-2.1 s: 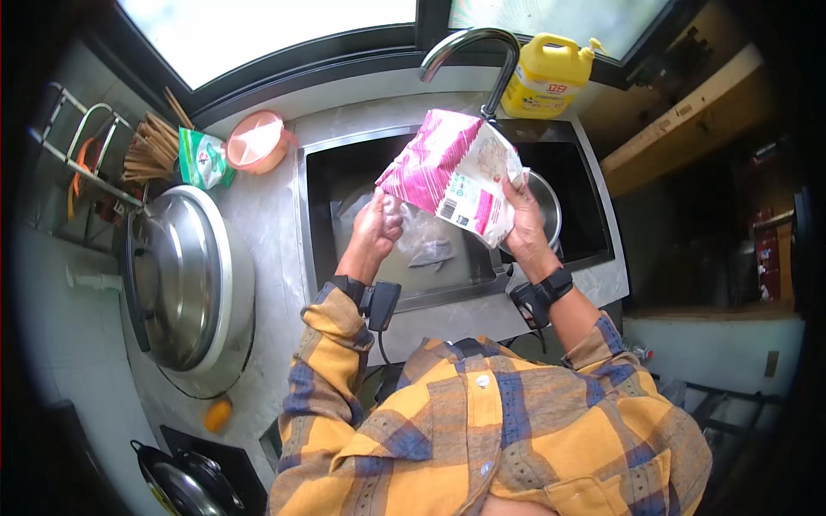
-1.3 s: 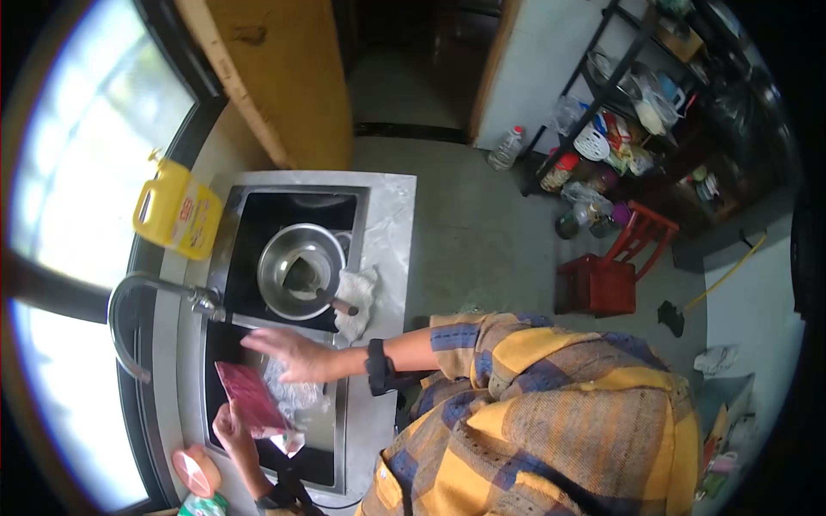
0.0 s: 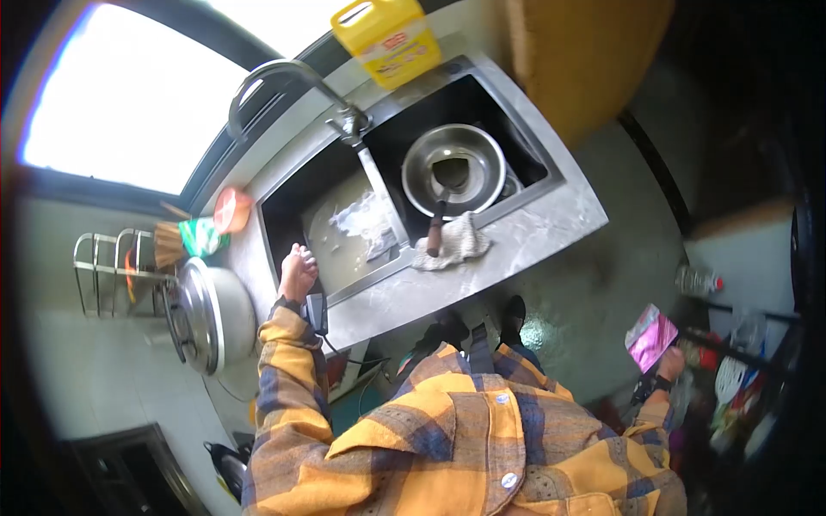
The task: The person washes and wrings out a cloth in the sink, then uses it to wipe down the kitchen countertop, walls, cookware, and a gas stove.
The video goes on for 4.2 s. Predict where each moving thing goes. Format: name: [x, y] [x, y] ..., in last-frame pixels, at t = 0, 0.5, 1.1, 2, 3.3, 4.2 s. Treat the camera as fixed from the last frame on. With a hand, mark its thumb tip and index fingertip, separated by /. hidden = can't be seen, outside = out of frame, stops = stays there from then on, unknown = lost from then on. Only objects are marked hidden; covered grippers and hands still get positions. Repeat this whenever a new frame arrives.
pink and white plastic bag: [650, 337] [484, 346] hidden hidden hidden hidden
grey wiping cloth: [376, 247] [376, 247] [370, 242] [308, 223] hidden hidden
left hand: [295, 242]/[301, 249] [290, 227]/[307, 227] [313, 235]/[305, 222] [308, 211]/[316, 211] [341, 140]/[345, 148] [387, 10]/[409, 0]
right hand: [671, 344]/[672, 345] [448, 170]/[447, 163] [370, 249]/[370, 229] [296, 215]/[308, 217] outside outside

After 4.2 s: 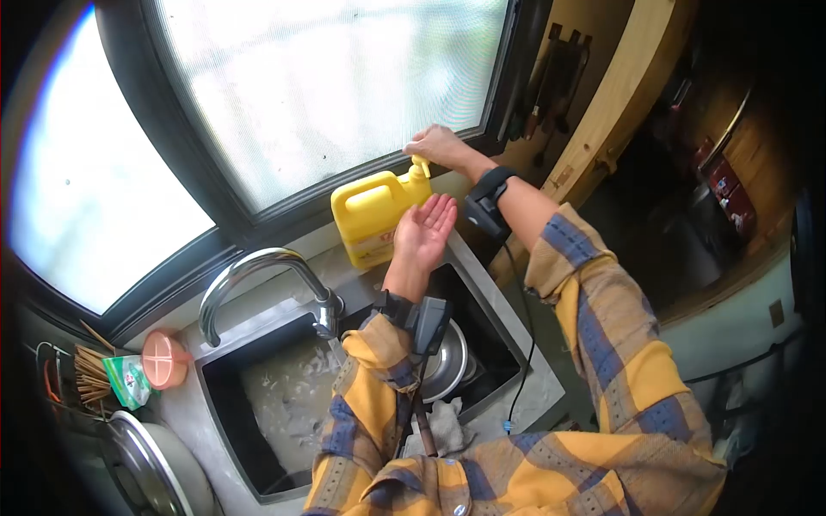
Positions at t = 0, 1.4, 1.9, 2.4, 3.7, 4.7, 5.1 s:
grey wiping cloth: hidden hidden [317, 434] [276, 433] [263, 432] [284, 432] [275, 451]
left hand: [413, 204]/[437, 197] [254, 418]/[271, 410] [263, 425]/[268, 418] [266, 413]/[277, 411] [252, 416]/[259, 407] [274, 426]/[279, 430] [261, 432]/[272, 430]
right hand: [407, 151]/[416, 154] [299, 381]/[300, 380] [285, 396]/[283, 373] [259, 423]/[258, 415] [250, 428]/[254, 421] [279, 413]/[274, 427] [257, 446]/[260, 437]

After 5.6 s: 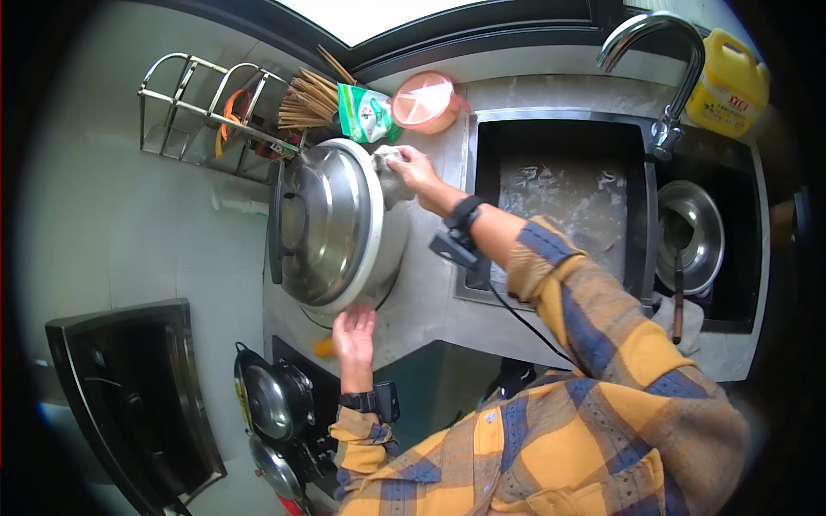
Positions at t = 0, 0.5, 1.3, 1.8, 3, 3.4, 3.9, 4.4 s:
grey wiping cloth: [391, 174] [390, 233] [382, 166] [389, 246] [374, 188] [402, 276] [343, 362] [325, 335]
oblong orange vegetable: [324, 348] [324, 348] [324, 348] [324, 348] [324, 348] [324, 348] [316, 348] [315, 384]
left hand: [341, 312]/[348, 305] [322, 303]/[333, 289] [323, 304]/[333, 290] [321, 304]/[333, 289] [326, 307]/[338, 295] [338, 363]/[317, 346] [320, 355]/[307, 344] [317, 385]/[308, 379]
right hand: [386, 159]/[385, 153] [387, 243]/[397, 215] [370, 171]/[379, 144] [384, 252]/[392, 227] [391, 181]/[395, 170] [412, 285]/[409, 260] [352, 362]/[338, 353] [334, 350]/[321, 338]

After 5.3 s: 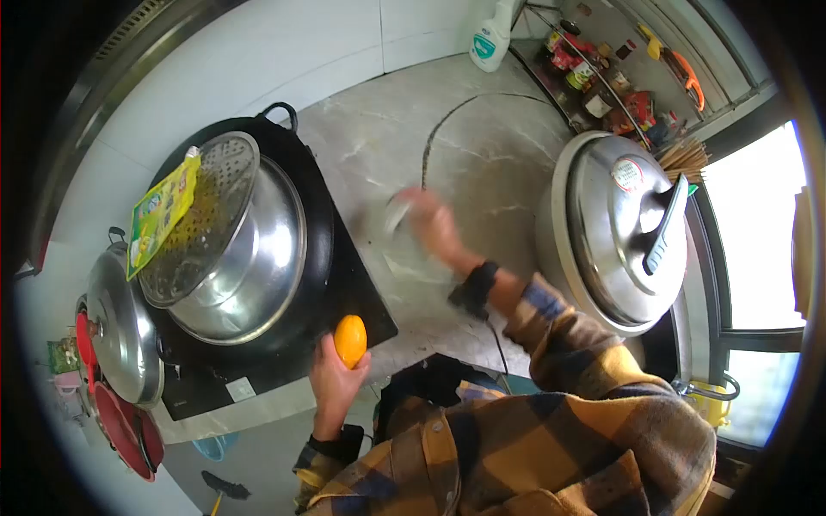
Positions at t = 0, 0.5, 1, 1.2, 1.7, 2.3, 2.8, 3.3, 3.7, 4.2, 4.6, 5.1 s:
grey wiping cloth: [398, 217] [352, 185] [395, 77] [311, 112] [387, 103] [441, 38] [346, 69] [356, 20] [330, 4] [348, 77] [202, 45] [290, 96]
oblong orange vegetable: [350, 343] [347, 340] [352, 333] [353, 328] [352, 331] [351, 336] [350, 338] [350, 332] [349, 327] [347, 312] [351, 322] [357, 327]
left hand: [364, 356]/[336, 338] [358, 356]/[332, 332] [367, 350]/[344, 325] [364, 343]/[340, 324] [363, 348]/[338, 324] [364, 352]/[336, 326] [361, 354]/[335, 321] [364, 347]/[335, 320] [371, 341]/[340, 321] [362, 328]/[330, 287] [365, 334]/[333, 307] [367, 320]/[337, 295]
right hand: [415, 208]/[402, 201] [367, 186]/[355, 186] [397, 87]/[397, 76] [320, 124]/[313, 117] [394, 78]/[390, 70] [447, 36]/[445, 34] [342, 79]/[341, 75] [350, 34]/[348, 30] outside [330, 92]/[327, 89] [222, 49]/[211, 33] [294, 89]/[275, 81]

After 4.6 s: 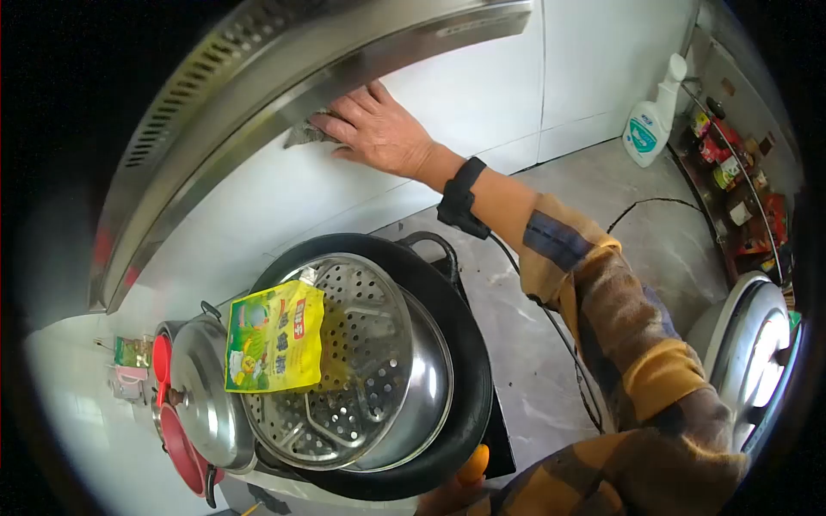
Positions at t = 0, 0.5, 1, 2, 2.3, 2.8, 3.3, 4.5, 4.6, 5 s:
grey wiping cloth: [310, 132] [435, 199] [419, 212] [353, 106] [503, 78] [547, 129] [468, 207] [594, 368] [603, 277] [598, 210]
left hand: [486, 474]/[460, 447] [489, 456]/[464, 430] [480, 443]/[455, 414] [484, 439]/[459, 407] [486, 447]/[460, 415] [482, 478]/[458, 447] [481, 478]/[455, 449] [482, 480]/[469, 456] stops
right hand: [341, 140]/[321, 115] [438, 188]/[414, 176] [439, 223]/[426, 199] [371, 118]/[368, 109] [526, 66]/[517, 55] [569, 119]/[576, 109] [474, 216]/[479, 198] [604, 365]/[605, 356] [625, 280]/[627, 274] [598, 231]/[603, 221]

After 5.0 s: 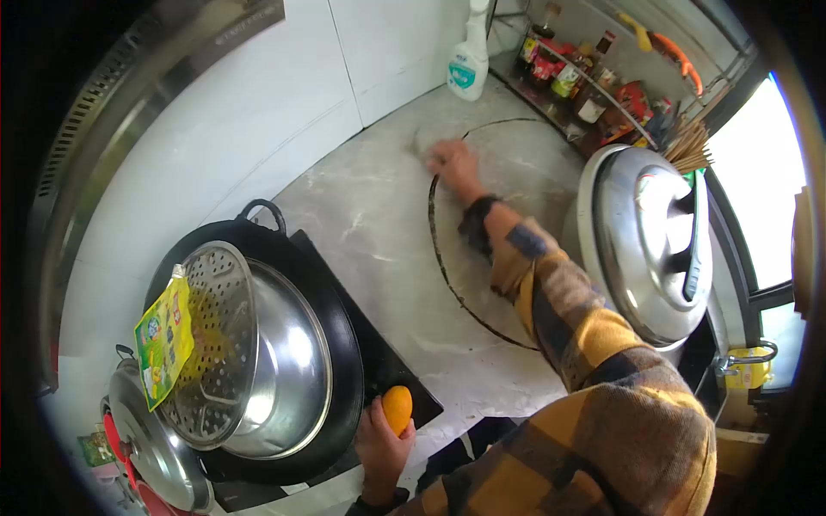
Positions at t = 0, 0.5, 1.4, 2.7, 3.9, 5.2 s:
grey wiping cloth: [429, 148] [499, 360] [567, 369] stops
large white pot with domed steel lid: [641, 245] [641, 245] [635, 252] [526, 185] [492, 121] [509, 128]
oblong orange vegetable: [396, 410] [404, 418] [484, 400] [480, 414] stops
left hand: [409, 426]/[381, 401] [413, 437]/[396, 412] [500, 414]/[490, 383] [442, 219]/[458, 211] [486, 186]/[494, 181] [499, 359]/[468, 327]
right hand: [430, 164]/[433, 155] [523, 383]/[524, 373] [712, 273]/[696, 264] [628, 179]/[613, 181] [469, 243]/[461, 237] [588, 325]/[591, 297]

